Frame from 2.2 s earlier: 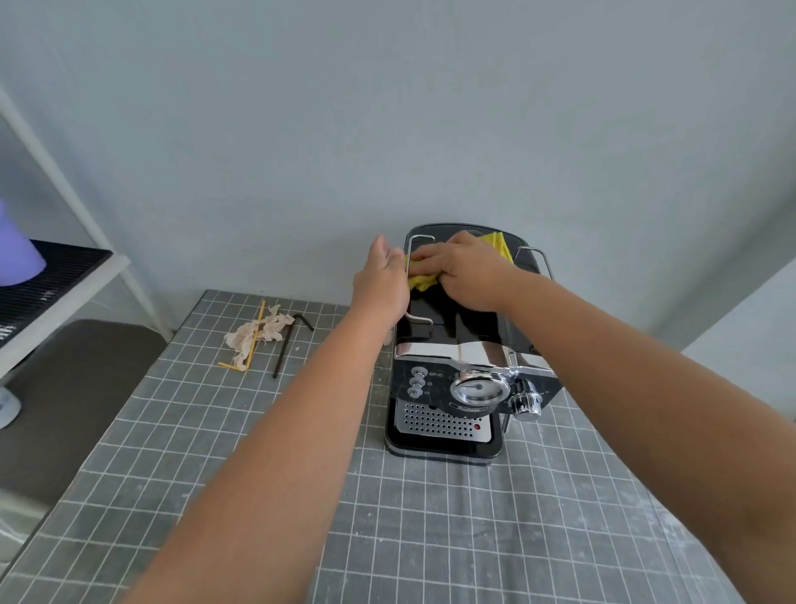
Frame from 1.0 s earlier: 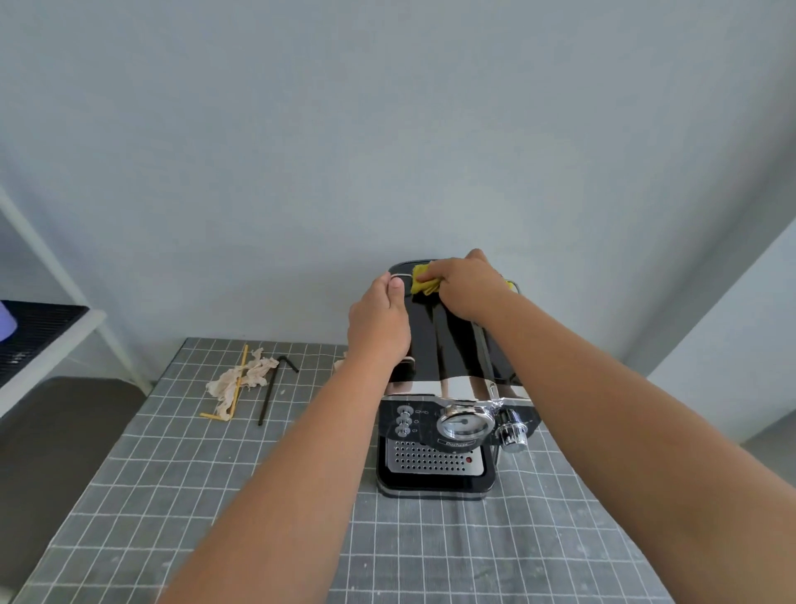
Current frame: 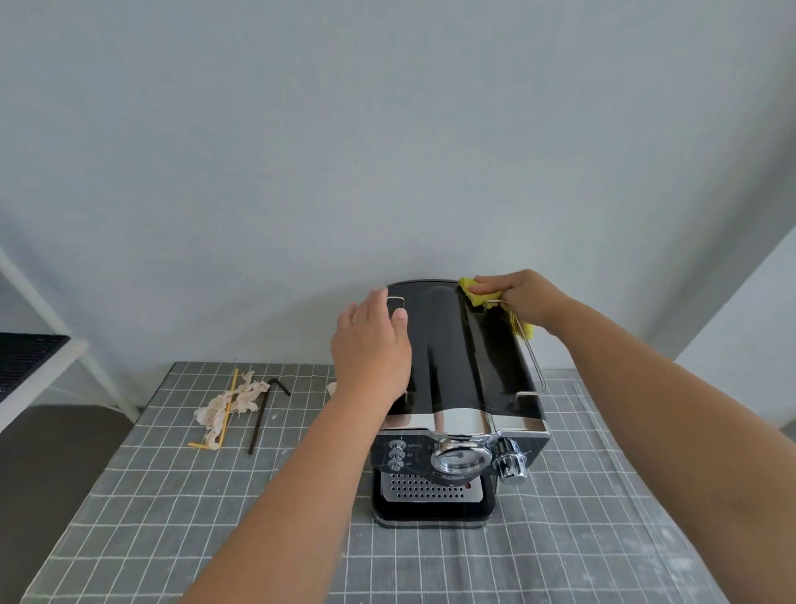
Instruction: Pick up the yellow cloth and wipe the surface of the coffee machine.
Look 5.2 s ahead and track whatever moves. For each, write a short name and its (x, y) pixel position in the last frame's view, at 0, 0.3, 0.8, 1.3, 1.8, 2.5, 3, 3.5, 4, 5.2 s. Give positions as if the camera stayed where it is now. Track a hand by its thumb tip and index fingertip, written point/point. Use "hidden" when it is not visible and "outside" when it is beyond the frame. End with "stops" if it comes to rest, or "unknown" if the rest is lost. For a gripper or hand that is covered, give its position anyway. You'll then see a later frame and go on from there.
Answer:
yellow cloth: (488, 298) (524, 330) (536, 406) (499, 396) (489, 389) (487, 394) (528, 362) (509, 358) (516, 339) (510, 347)
left hand: (394, 307)/(380, 285) (549, 379)/(520, 333) (549, 399)/(531, 360) (536, 414)/(538, 376) (538, 416)/(540, 380) (529, 410)/(537, 382) (514, 409)/(527, 374) (510, 400)/(514, 376) (505, 401)/(509, 385) (503, 399)/(511, 387)
right hand: (509, 301)/(470, 292) (523, 357)/(506, 329) (535, 427)/(528, 385) (521, 368)/(475, 371) (512, 369)/(477, 376) (509, 383)/(473, 390) (544, 373)/(516, 343) (510, 361)/(498, 340) (545, 331)/(498, 323) (519, 342)/(495, 330)

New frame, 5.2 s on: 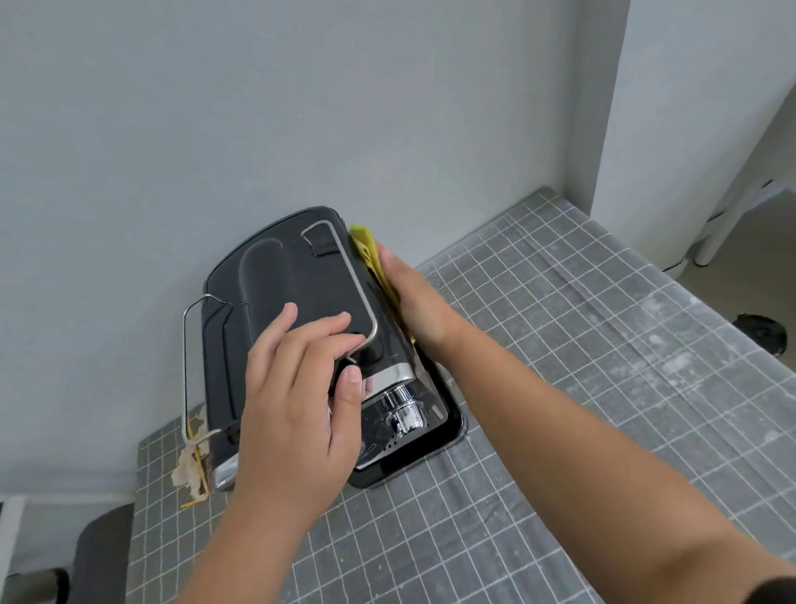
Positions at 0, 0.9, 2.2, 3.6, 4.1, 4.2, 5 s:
yellow cloth: (373, 264) (425, 426) (156, 448) (204, 385) (207, 322) (210, 331) (228, 382)
left hand: (346, 365)/(356, 339) (333, 380)/(340, 352) (150, 434)/(180, 457) (181, 371)/(195, 337) (176, 325)/(202, 296) (174, 331)/(219, 302) (190, 374)/(230, 339)
right hand: (371, 257)/(353, 251) (450, 453)/(403, 410) (348, 304)/(354, 281) (193, 452)/(193, 415) (203, 436)/(200, 433) (204, 437)/(201, 433) (203, 437)/(192, 434)

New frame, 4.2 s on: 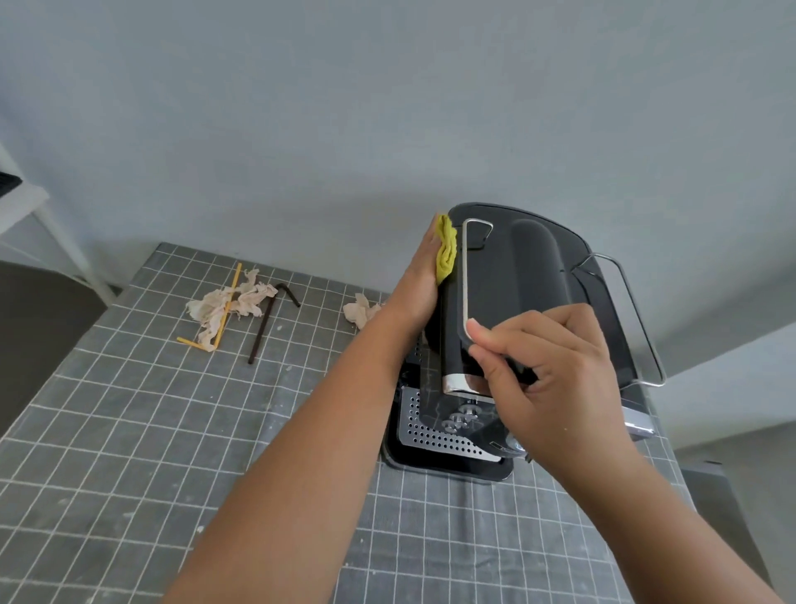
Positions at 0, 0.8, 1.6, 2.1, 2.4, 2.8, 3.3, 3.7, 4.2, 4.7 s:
yellow cloth: (445, 247) (426, 297) (476, 240) (450, 227) (427, 311) (435, 384) (402, 346) (429, 295) (399, 353) (386, 427)
left hand: (451, 227)/(453, 228) (423, 267)/(447, 265) (489, 231)/(473, 198) (447, 213)/(440, 222) (424, 282)/(462, 287) (432, 378)/(423, 319) (399, 318)/(407, 317) (425, 271)/(435, 263) (393, 323)/(392, 319) (395, 426)/(386, 392)

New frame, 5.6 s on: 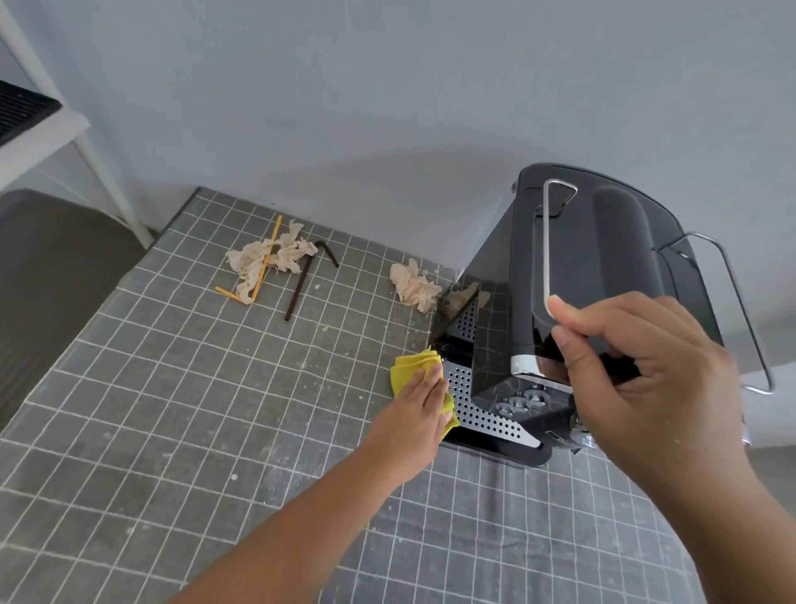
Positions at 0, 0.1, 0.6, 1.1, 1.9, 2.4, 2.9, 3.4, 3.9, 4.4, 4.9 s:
yellow cloth: (418, 380) (422, 372) (450, 334) (498, 316) (526, 226) (571, 412) (659, 350) (620, 223) (689, 327) (654, 215) (696, 358)
left hand: (449, 411)/(441, 375) (451, 391)/(445, 358) (447, 313)/(457, 298) (498, 318)/(524, 288) (520, 227)/(546, 226) (579, 452)/(594, 438) (742, 429)/(709, 403) (667, 247)/(641, 194) (719, 383)/(730, 326) (688, 249)/(672, 199) (716, 415)/(737, 369)
right hand: (564, 326)/(551, 316) (564, 326)/(548, 314) (566, 326)/(552, 316) (568, 328)/(554, 315) (613, 346)/(552, 305) (702, 368)/(661, 353) outside (756, 345)/(757, 296) (763, 360)/(772, 290) (775, 369)/(779, 295) (751, 358)/(777, 300)

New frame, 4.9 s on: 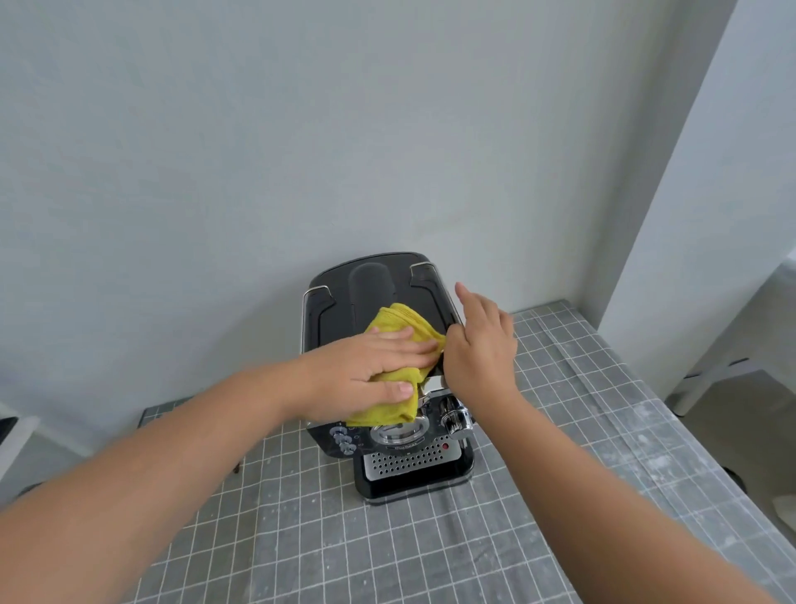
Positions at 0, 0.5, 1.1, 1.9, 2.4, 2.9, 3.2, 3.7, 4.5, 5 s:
yellow cloth: (397, 355) (368, 293) (338, 303) (386, 326) (401, 327) (406, 328) (424, 324) (414, 320) (434, 279) (444, 312)
left hand: (416, 383)/(439, 342) (404, 301)/(374, 265) (375, 298)/(329, 287) (431, 353)/(406, 302) (441, 370)/(425, 305) (416, 344)/(439, 293) (416, 293)/(430, 279) (351, 336)/(343, 307) (350, 322)/(338, 295) (350, 322)/(340, 296)
right hand: (462, 326)/(461, 282) (467, 327)/(456, 288) (467, 326)/(453, 288) (467, 325)/(456, 289) (466, 325)/(457, 288) (468, 312)/(440, 305) (467, 294)/(448, 275) (439, 286)/(439, 277) (424, 258)/(408, 262) (447, 314)/(429, 305)

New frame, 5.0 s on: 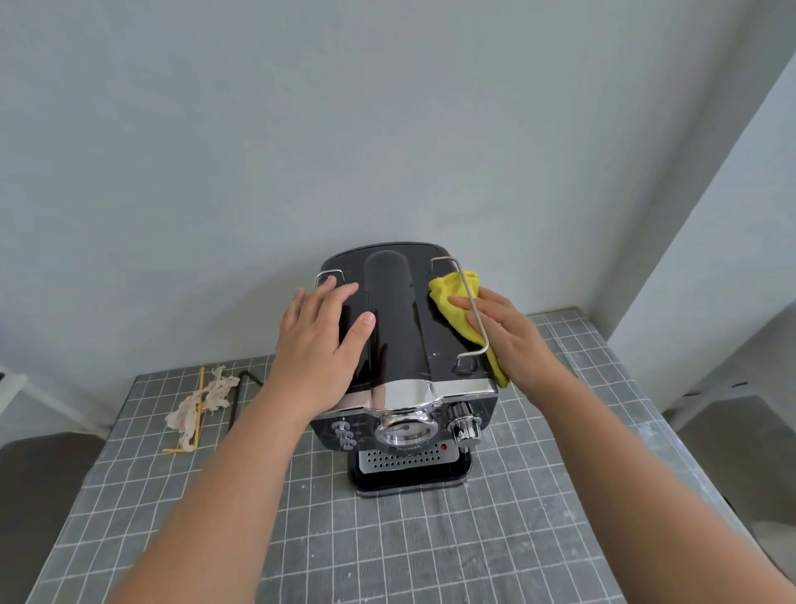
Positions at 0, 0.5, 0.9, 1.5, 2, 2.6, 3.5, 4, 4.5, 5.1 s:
yellow cloth: (463, 311) (451, 270) (495, 367) (424, 335) (500, 361) (487, 348) (493, 367) (489, 392) (468, 294) hidden
left hand: (364, 312)/(354, 282) (368, 311)/(356, 284) (366, 312)/(355, 285) (366, 312)/(356, 287) (368, 312)/(360, 288) (369, 311)/(360, 290) (380, 320)/(367, 280) (373, 316)/(363, 283) stops
right hand: (466, 314)/(448, 302) (450, 261)/(438, 276) (486, 333)/(467, 337) (448, 336)/(442, 340) (532, 352)/(498, 363) (504, 355)/(467, 327) (503, 376)/(479, 363) (499, 360)/(481, 338) (469, 279)/(457, 266) (465, 321)/(453, 334)

